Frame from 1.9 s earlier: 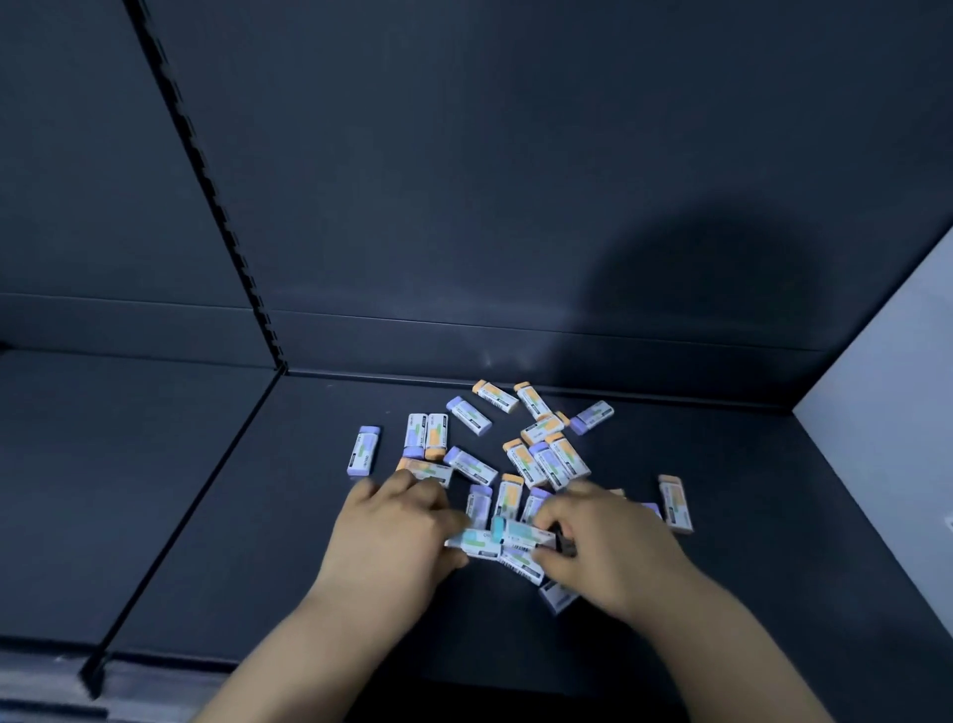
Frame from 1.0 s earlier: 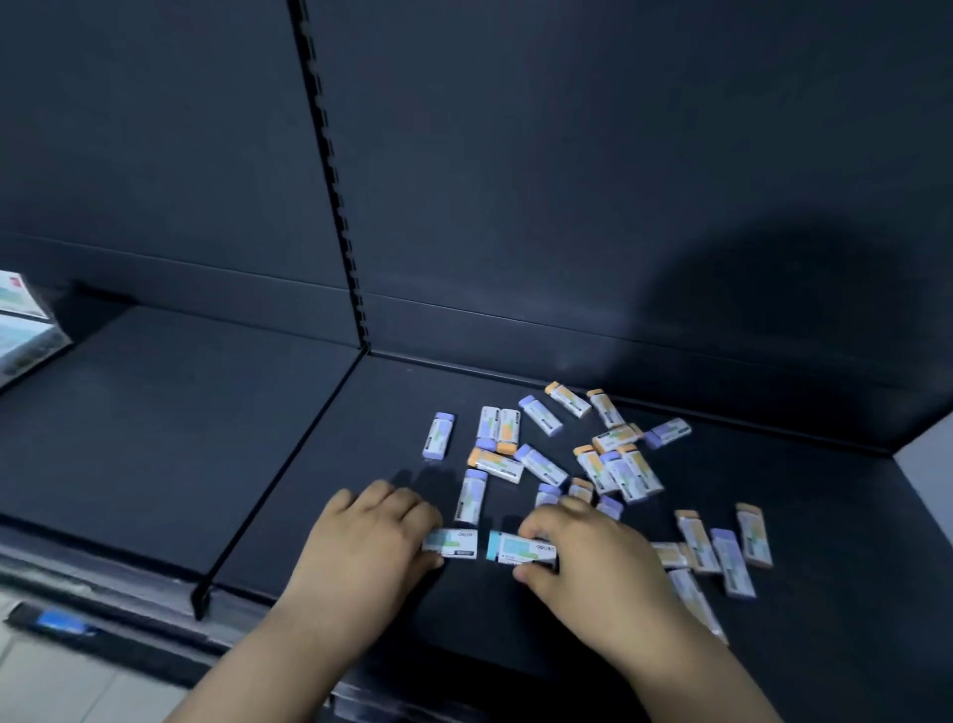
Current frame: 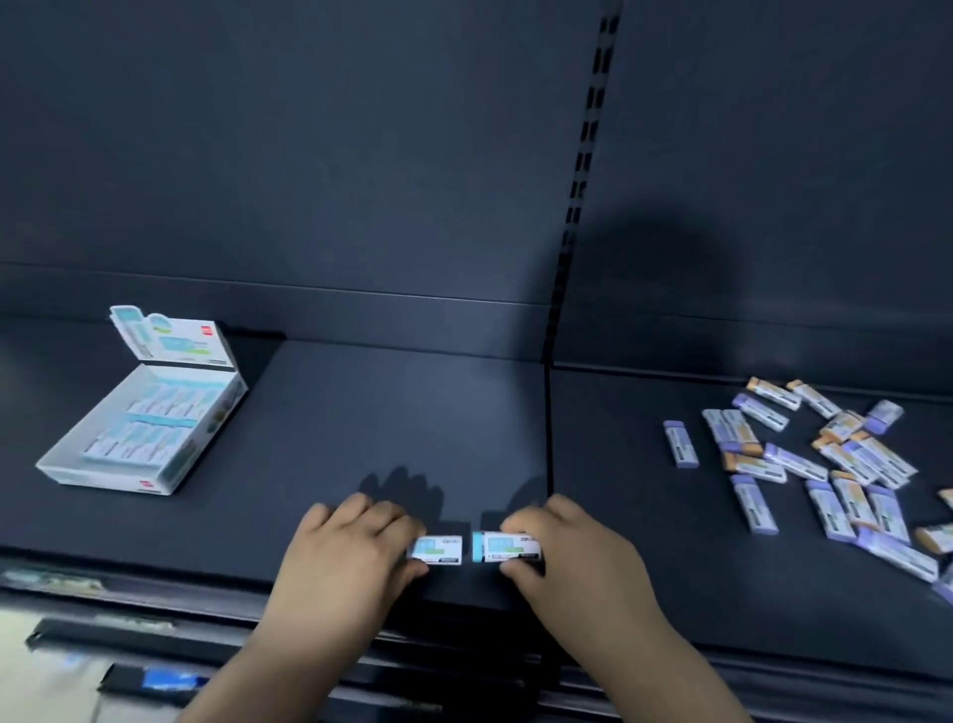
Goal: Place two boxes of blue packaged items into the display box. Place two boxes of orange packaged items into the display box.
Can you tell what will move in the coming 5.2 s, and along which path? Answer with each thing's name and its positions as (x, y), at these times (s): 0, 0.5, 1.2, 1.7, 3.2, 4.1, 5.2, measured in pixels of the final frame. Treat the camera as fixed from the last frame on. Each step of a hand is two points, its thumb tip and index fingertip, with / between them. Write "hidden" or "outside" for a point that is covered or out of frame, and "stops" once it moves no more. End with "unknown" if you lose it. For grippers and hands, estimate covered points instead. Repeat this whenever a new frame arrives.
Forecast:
blue packaged eraser: (436, 550) (166, 454) (1, 422) (15, 441) hidden (51, 457) hidden
blue packaged eraser: (506, 547) (280, 469) (115, 446) (125, 459) (128, 469) (128, 469) hidden
left hand: (426, 571)/(414, 551) (203, 481)/(215, 469) (101, 443)/(135, 416) (106, 446)/(138, 431) (157, 447)/(168, 421) (415, 452)/(430, 399) (788, 523)/(775, 482)
right hand: (495, 546)/(492, 518) (274, 478)/(291, 455) (120, 446)/(142, 423) (137, 460)/(154, 447) (178, 409)/(215, 354) (431, 467)/(458, 403) (853, 515)/(839, 465)

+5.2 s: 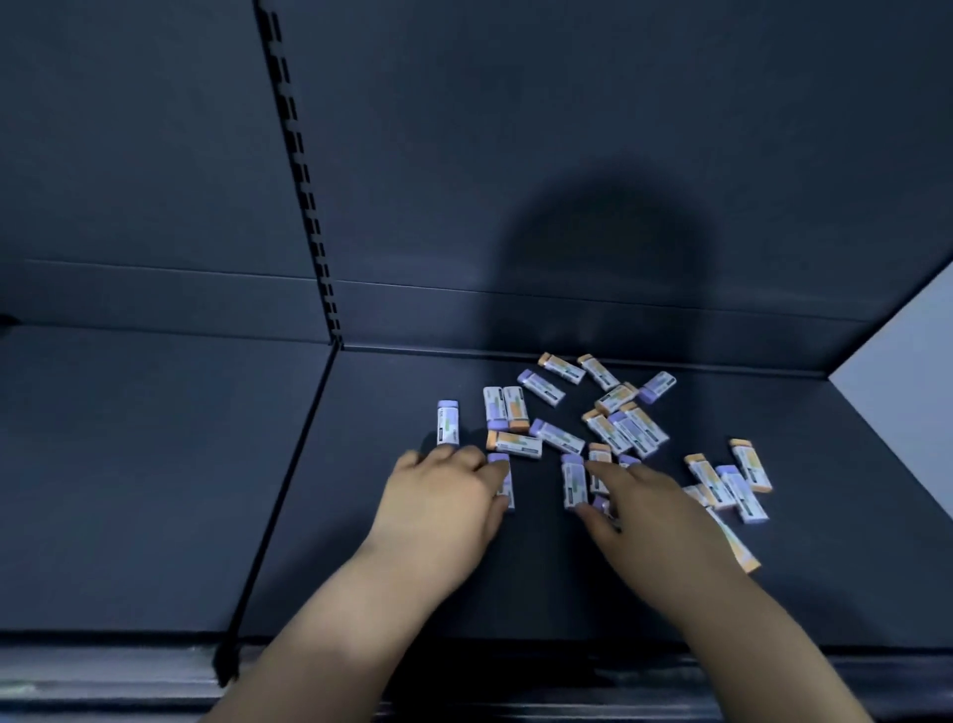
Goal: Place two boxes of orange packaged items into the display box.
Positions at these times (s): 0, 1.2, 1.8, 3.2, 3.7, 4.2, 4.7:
orange packaged eraser: (515, 443) (454, 484) (449, 493) (460, 511) (465, 515) (472, 515) (399, 514)
orange packaged eraser: (515, 407) (515, 407) (513, 402) (515, 501) (517, 505) (522, 501) (447, 512)
left hand: (512, 500)/(514, 458) (438, 483)/(441, 442) (457, 487)/(447, 438) (479, 523)/(463, 442) (484, 538)/(472, 447) (493, 534)/(485, 442) (416, 537)/(404, 439)
right hand: (571, 487)/(574, 437) (444, 497)/(479, 470) (509, 412)/(509, 368) (510, 471)/(535, 507) (503, 536)/(515, 459) (506, 535)/(505, 452) (429, 550)/(431, 459)

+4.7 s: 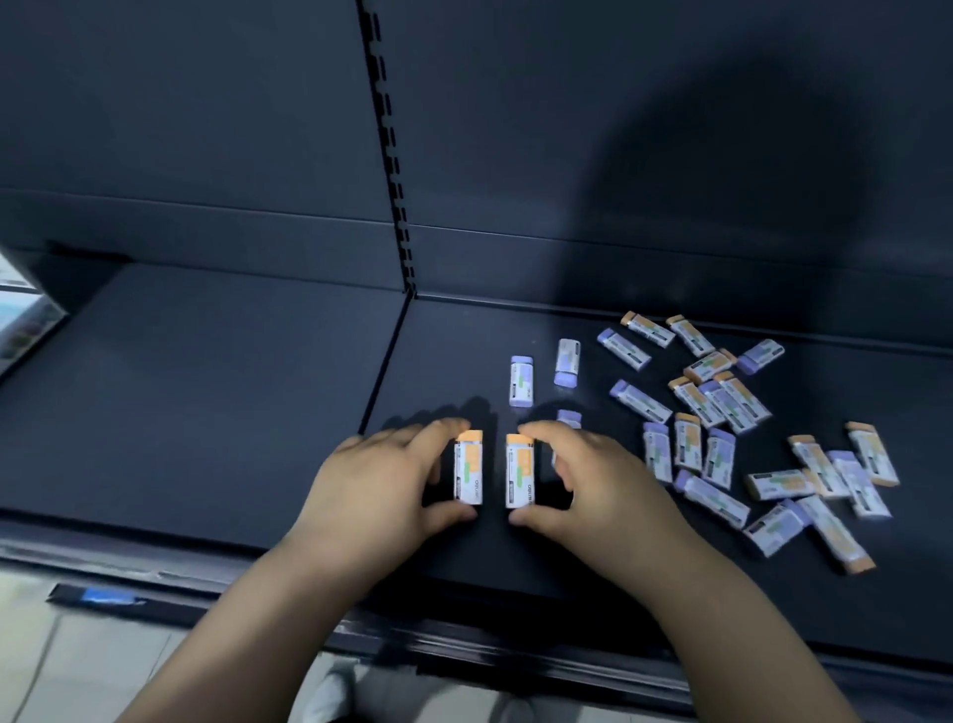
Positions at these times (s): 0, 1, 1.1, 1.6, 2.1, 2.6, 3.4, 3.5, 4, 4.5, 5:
orange packaged eraser: (469, 467) (159, 406) (122, 394) outside outside outside outside outside outside stops
orange packaged eraser: (520, 471) (100, 392) (77, 382) outside outside outside outside stops
left hand: (488, 492)/(479, 393) (87, 467)/(108, 376) (59, 439)/(82, 351) outside outside outside outside outside outside (44, 368)/(71, 305) (68, 415)/(89, 340)
right hand: (500, 506)/(505, 416) (60, 427)/(93, 331) (34, 417)/(70, 322) outside outside outside outside outside outside (33, 388)/(73, 335) (50, 440)/(108, 369)

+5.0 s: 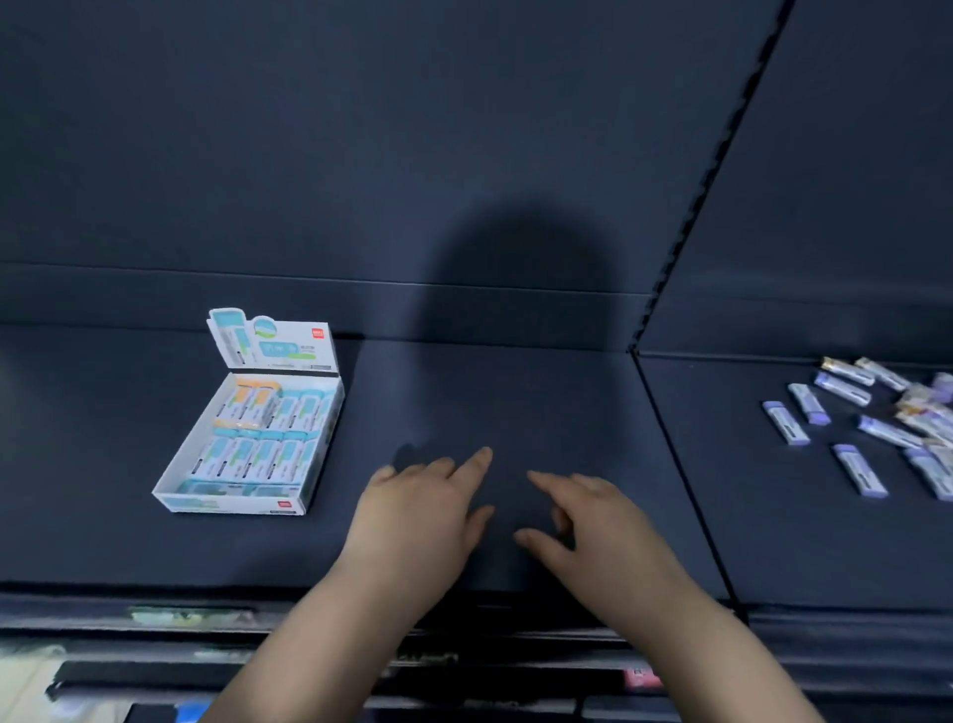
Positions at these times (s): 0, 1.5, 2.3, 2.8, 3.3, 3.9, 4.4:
orange packaged eraser: hidden (951, 462) (951, 462) (951, 462) (948, 460) (951, 427) outside
orange packaged eraser: hidden (931, 429) (931, 429) (931, 429) (920, 430) outside outside
left hand: (503, 488)/(505, 416) (898, 501)/(848, 471) outside outside/(941, 411) outside/(922, 419) outside/(932, 381) outside
right hand: (507, 514)/(515, 442) (930, 483)/(905, 423) outside outside (938, 441)/(883, 394) outside/(926, 381) outside

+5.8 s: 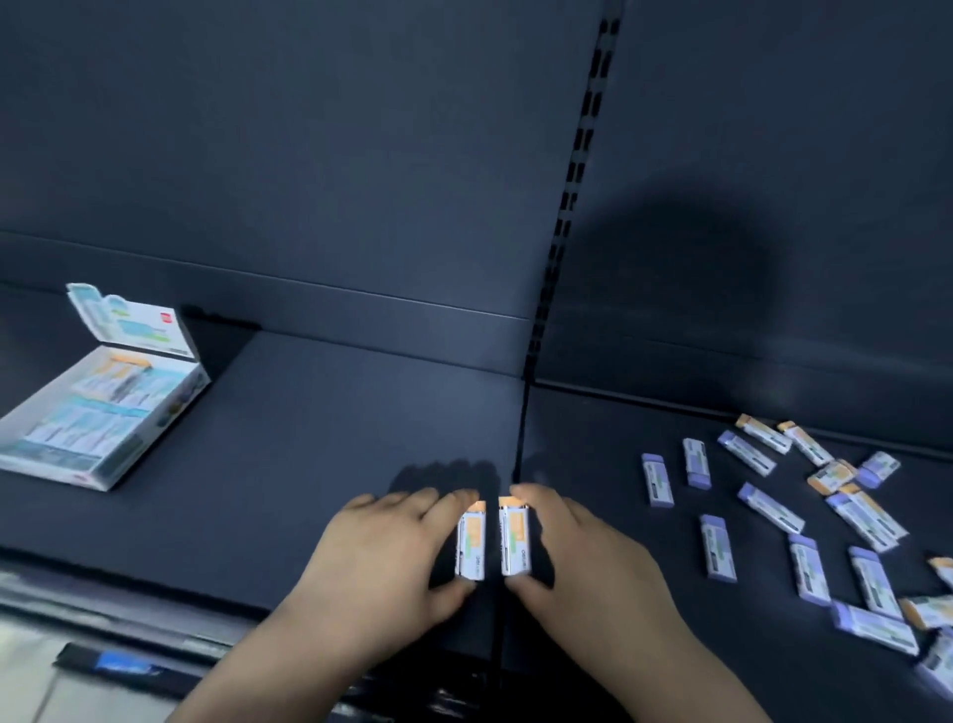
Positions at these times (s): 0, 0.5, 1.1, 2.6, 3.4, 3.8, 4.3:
orange packaged eraser: (472, 540) (196, 458) (79, 400) (137, 381) stops
orange packaged eraser: (514, 535) (210, 449) (87, 395) (151, 383) stops
left hand: (472, 587)/(469, 514) (161, 501)/(198, 429) (21, 464)/(57, 381) (118, 377)/(156, 340) (113, 376)/(143, 331) (107, 431)/(118, 386) (75, 444)/(111, 420)
right hand: (498, 552)/(498, 473) (189, 477)/(211, 391) (60, 418)/(92, 340) (125, 384)/(157, 360) (121, 387)/(155, 365) (88, 385)/(124, 348) (87, 422)/(121, 385)

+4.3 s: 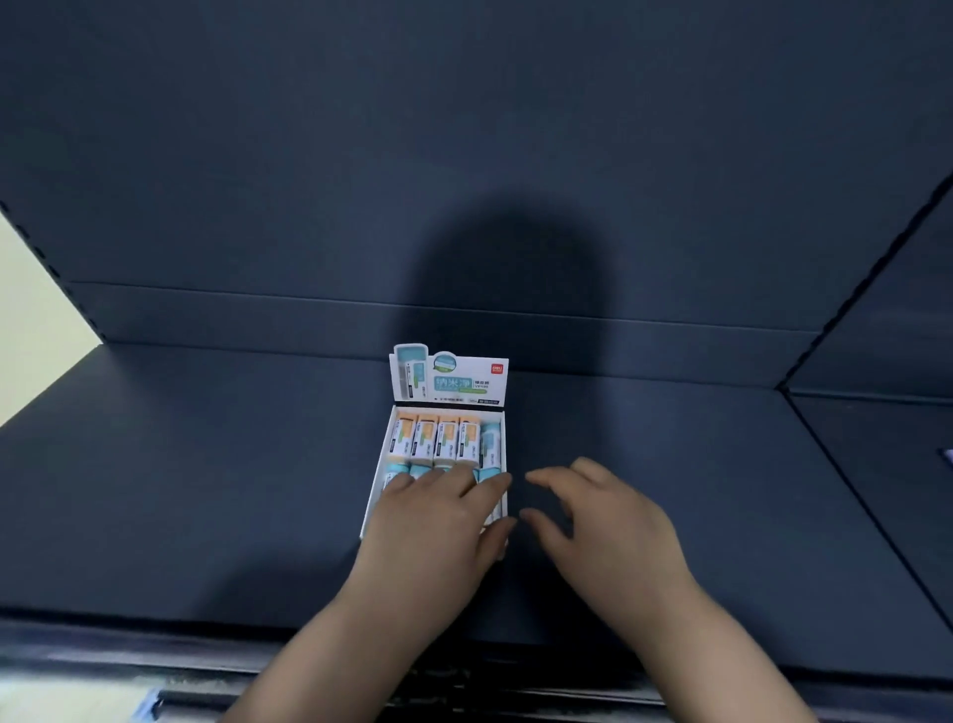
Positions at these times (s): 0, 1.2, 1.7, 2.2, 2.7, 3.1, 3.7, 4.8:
left hand: (511, 520)/(500, 487) outside outside outside outside outside outside outside
right hand: (518, 494)/(515, 449) outside outside outside outside outside outside outside

